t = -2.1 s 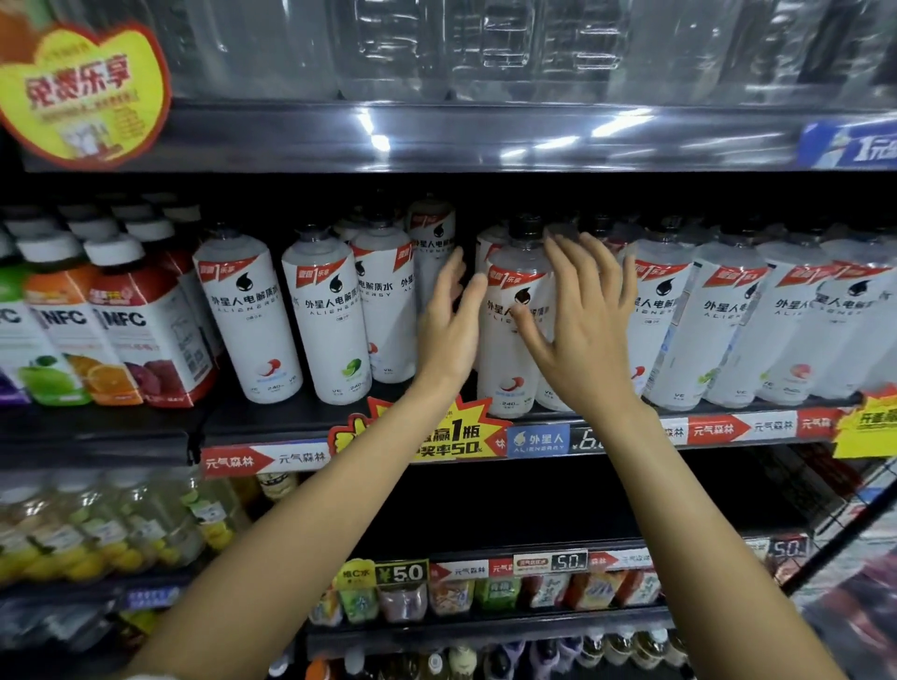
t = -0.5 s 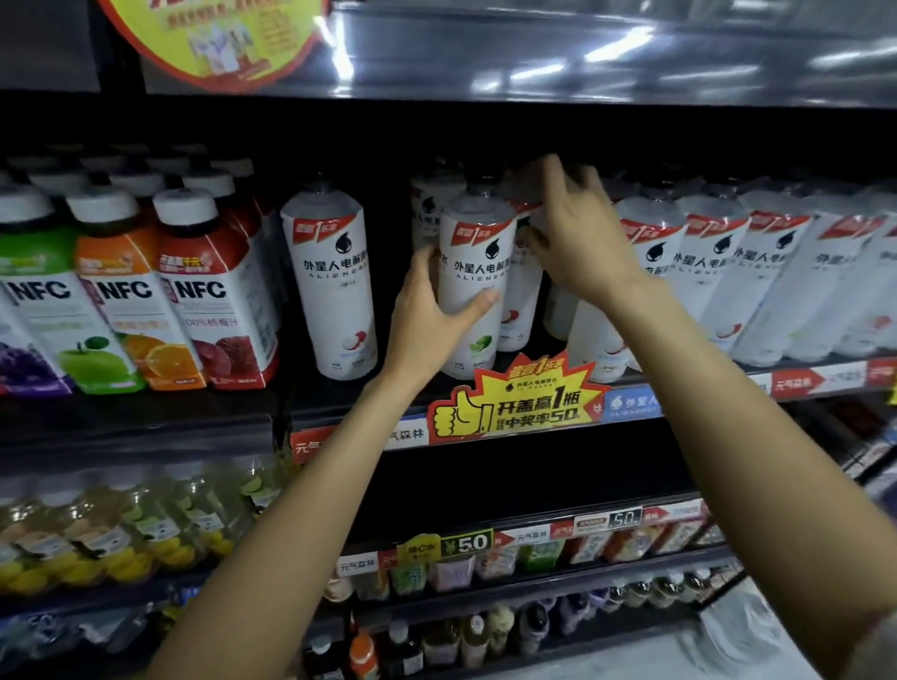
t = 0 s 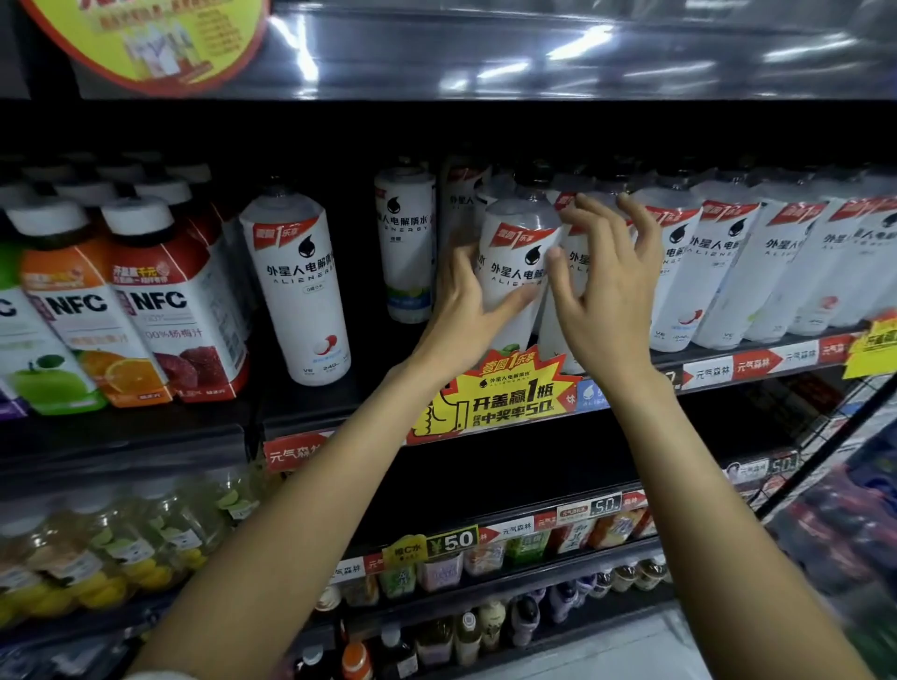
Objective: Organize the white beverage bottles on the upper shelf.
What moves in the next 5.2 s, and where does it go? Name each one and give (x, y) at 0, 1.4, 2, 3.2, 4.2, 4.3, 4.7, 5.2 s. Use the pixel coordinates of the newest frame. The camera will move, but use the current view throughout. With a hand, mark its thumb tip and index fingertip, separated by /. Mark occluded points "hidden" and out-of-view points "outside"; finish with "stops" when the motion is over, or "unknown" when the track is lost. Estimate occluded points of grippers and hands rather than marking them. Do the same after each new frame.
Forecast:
white bottle with lychee label: (297, 285) (297, 285) (291, 283) (285, 274) (282, 264) (282, 263) (276, 269) (268, 268)
white bottle with lychee label: (563, 266) (488, 241) stops
white bottle with blue-banded label: (406, 241) (406, 241) (399, 245) (282, 248) stops
white bottle with red-topped label: hidden hidden hidden (407, 214) (390, 243) (382, 251) (350, 261) (332, 254)
left hand: (536, 282)/(486, 247) (361, 278)/(315, 227) (335, 287)/(226, 222) (324, 283)/(228, 223) (323, 282)/(230, 225) (322, 282)/(229, 224) (380, 316)/(331, 220) (356, 305)/(337, 226)
right hand: (555, 240)/(568, 215) (449, 276)/(440, 246) (385, 251)/(437, 185) (396, 233)/(441, 214) (366, 259)/(425, 223) (356, 273)/(415, 232) (348, 275)/(366, 230) (410, 255)/(444, 224)

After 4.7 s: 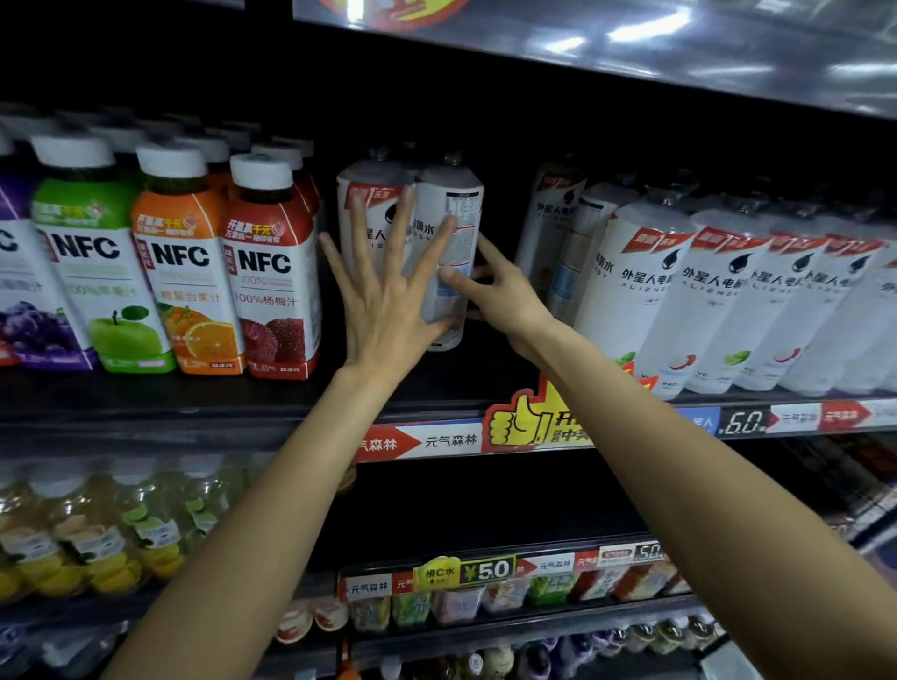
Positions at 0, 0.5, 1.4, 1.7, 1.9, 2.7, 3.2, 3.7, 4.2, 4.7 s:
white bottle with lychee label: (376, 250) (362, 249) (363, 250) (360, 250) (366, 246) (522, 287) (537, 286) (555, 289) (563, 291) (563, 291)
white bottle with blue-banded label: (409, 222) (409, 222) (409, 222) (409, 222) (409, 222) (409, 222) (409, 222) (409, 222) (409, 222) (385, 207)
white bottle with red-topped label: (549, 229) (549, 229) (494, 234) (500, 247) (518, 260) (527, 239) (534, 223) stops
white bottle with red-topped label: (446, 252) (428, 243) (428, 243) (428, 243) (428, 243) (428, 243) (428, 243) (428, 243) (429, 247) (436, 260)
left hand: (465, 314)/(442, 206) (436, 300)/(441, 215) (437, 298)/(441, 212) (430, 272)/(392, 193) (407, 261)/(336, 190) (492, 258)/(504, 243) (498, 223)/(515, 240) (516, 230)/(507, 229) (391, 254)/(346, 195) (403, 228)/(339, 173)
right hand: (440, 267)/(459, 225) (492, 259)/(529, 232) (461, 236)/(542, 198) (469, 245)/(543, 196) (490, 260)/(569, 199) (501, 238)/(567, 192) (562, 216)/(584, 198) (606, 218)/(624, 195) (429, 251)/(460, 182) (423, 228)/(459, 138)

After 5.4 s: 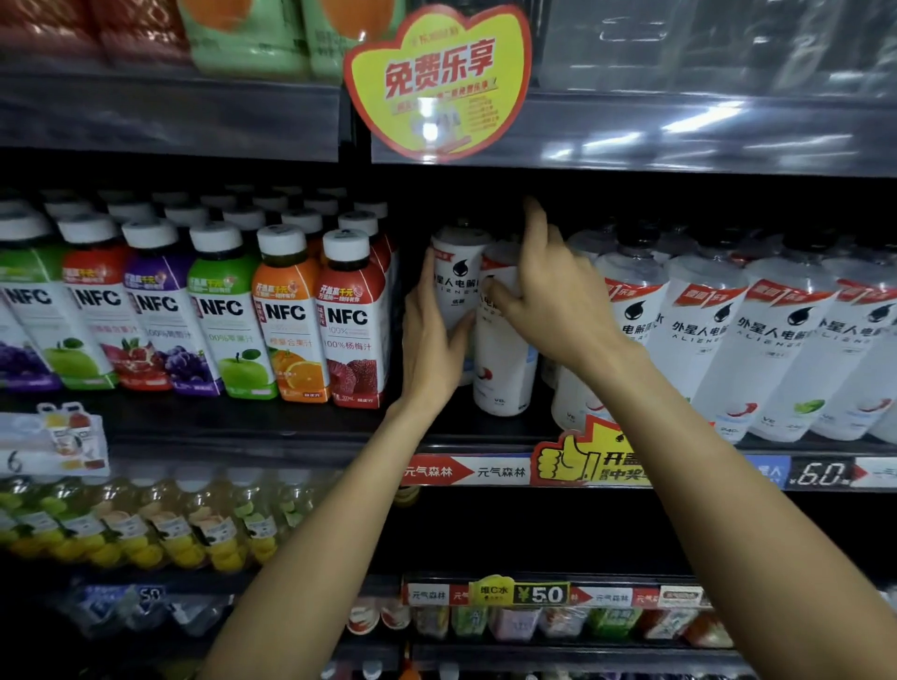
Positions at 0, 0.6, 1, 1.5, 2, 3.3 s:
white bottle with blue-banded label: (457, 299) (459, 308) (481, 306) (492, 298) (490, 301) hidden
white bottle with red-topped label: (505, 327) (524, 329) (539, 329) (537, 332) (527, 335) (527, 327)
left hand: (471, 311)/(423, 252) (501, 309)/(432, 275) (552, 313)/(449, 258) (531, 301)/(465, 256) (490, 324)/(461, 262) (569, 382)/(488, 328)
right hand: (490, 274)/(529, 184) (604, 295)/(646, 244) (605, 301)/(655, 248) (589, 296)/(615, 263) (517, 281)/(573, 211) (618, 331)/(662, 265)

